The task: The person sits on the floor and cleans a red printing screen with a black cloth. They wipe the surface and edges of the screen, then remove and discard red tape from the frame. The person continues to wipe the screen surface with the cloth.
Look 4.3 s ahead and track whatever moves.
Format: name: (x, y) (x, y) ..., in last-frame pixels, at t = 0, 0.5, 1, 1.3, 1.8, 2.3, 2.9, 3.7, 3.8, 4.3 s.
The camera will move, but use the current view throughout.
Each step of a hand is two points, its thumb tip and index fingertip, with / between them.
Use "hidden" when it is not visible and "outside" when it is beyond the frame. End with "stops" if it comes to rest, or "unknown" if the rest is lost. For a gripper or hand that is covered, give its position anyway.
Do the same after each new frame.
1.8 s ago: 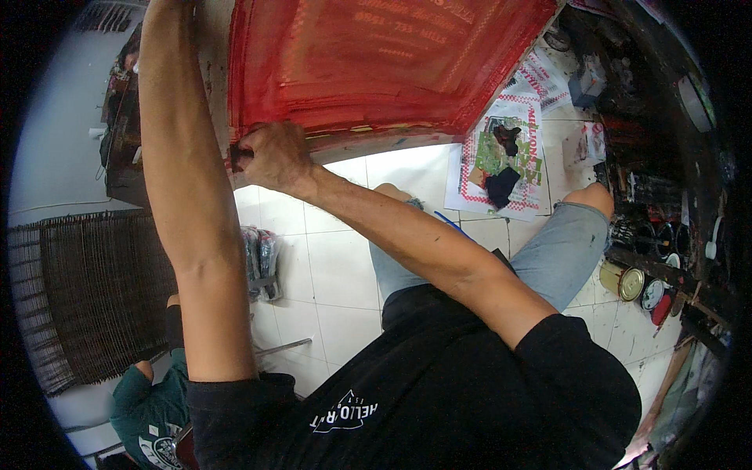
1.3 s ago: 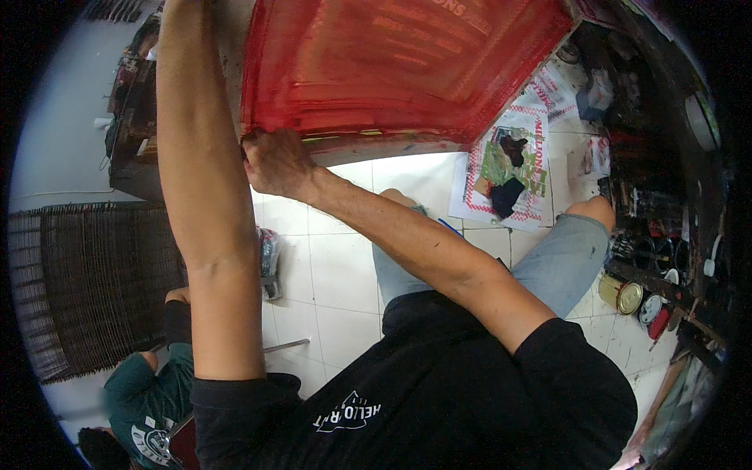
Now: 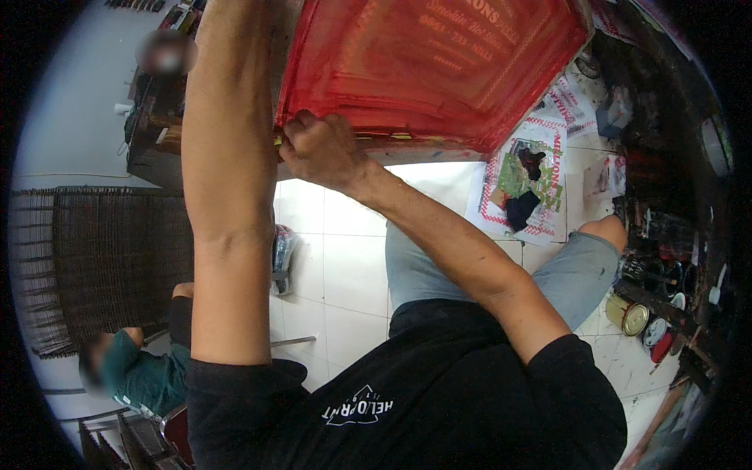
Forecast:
red printing screen with wooden frame: (435, 41) (440, 32) (444, 25) (438, 22) (442, 17) (446, 17) (460, 9) (483, 13) (485, 14) (475, 4)
red ink-stained tape strip: (283, 132) (314, 109) (382, 70) (421, 58) (495, 59) (532, 78) (552, 104) (557, 123) (558, 127) (543, 64)
right hand: (284, 147)/(294, 139) (326, 115)/(342, 112) (394, 72)/(406, 74) (439, 60)/(449, 62) (509, 64)/(514, 69) (545, 86)/(550, 95) (564, 124)/(565, 130) (562, 157)/(563, 161) (561, 159)/(559, 163) (612, 22)/(629, 10)

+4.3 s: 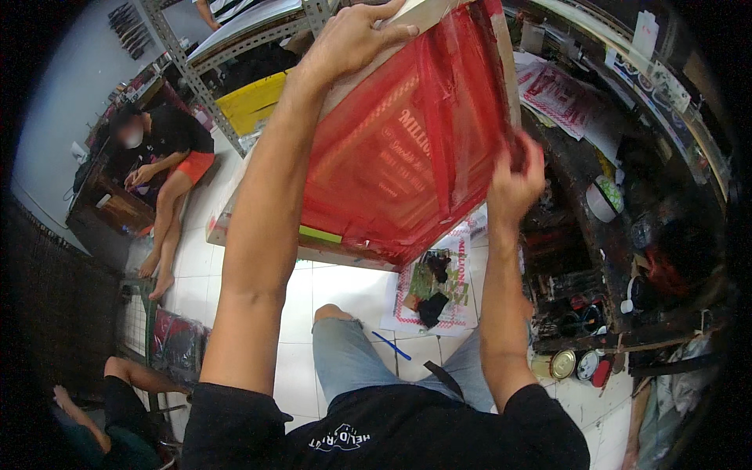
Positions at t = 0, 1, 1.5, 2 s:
red ink-stained tape strip: (444, 194) (461, 116) (480, 97) (472, 119)
left hand: (414, 28)/outside (413, 34)/(400, 1) (402, 34)/(391, 2) (394, 34)/(381, 2)
right hand: (502, 146)/(517, 132) (481, 40)/(487, 51) (494, 51)/(503, 60) (484, 100)/(493, 103)

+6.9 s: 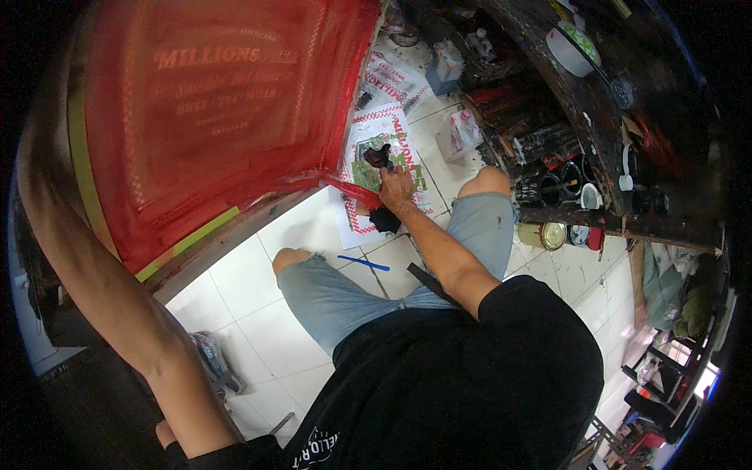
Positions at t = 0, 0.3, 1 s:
right hand: (387, 188)/(386, 183) (385, 190)/(386, 187) (345, 178)/(351, 164)

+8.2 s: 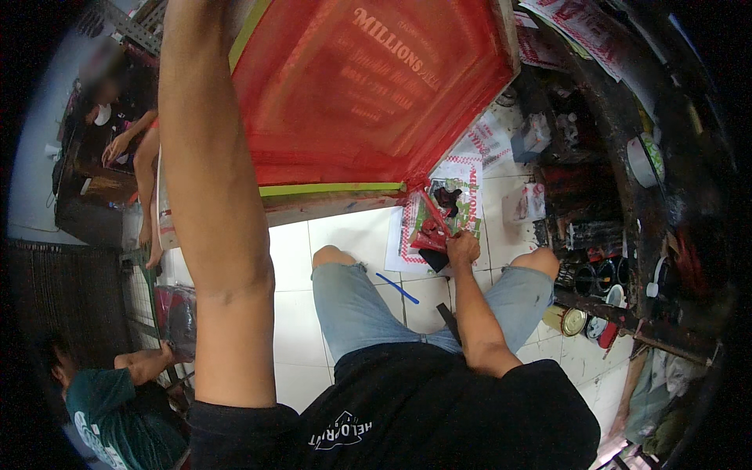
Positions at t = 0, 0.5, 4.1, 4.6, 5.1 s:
red ink-stained tape strip: (435, 223) (431, 227) (444, 206) stops
black cloth: (435, 258) (435, 258) (492, 197) (511, 216) (596, 209)
right hand: (453, 238)/(455, 237) (447, 241)/(449, 240) (508, 189)/(503, 190) (513, 197)/(518, 194) (581, 206)/(598, 205)

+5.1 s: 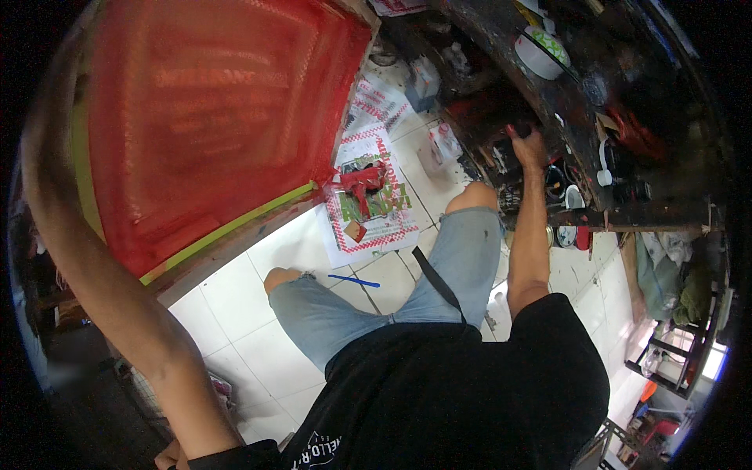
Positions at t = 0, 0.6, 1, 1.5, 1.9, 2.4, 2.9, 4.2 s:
red ink-stained tape strip: hidden outside outside hidden hidden outside (289, 15) (349, 122)
right hand: (505, 132)/(524, 125) (514, 139)/(526, 133) (474, 119)/(483, 123) unknown

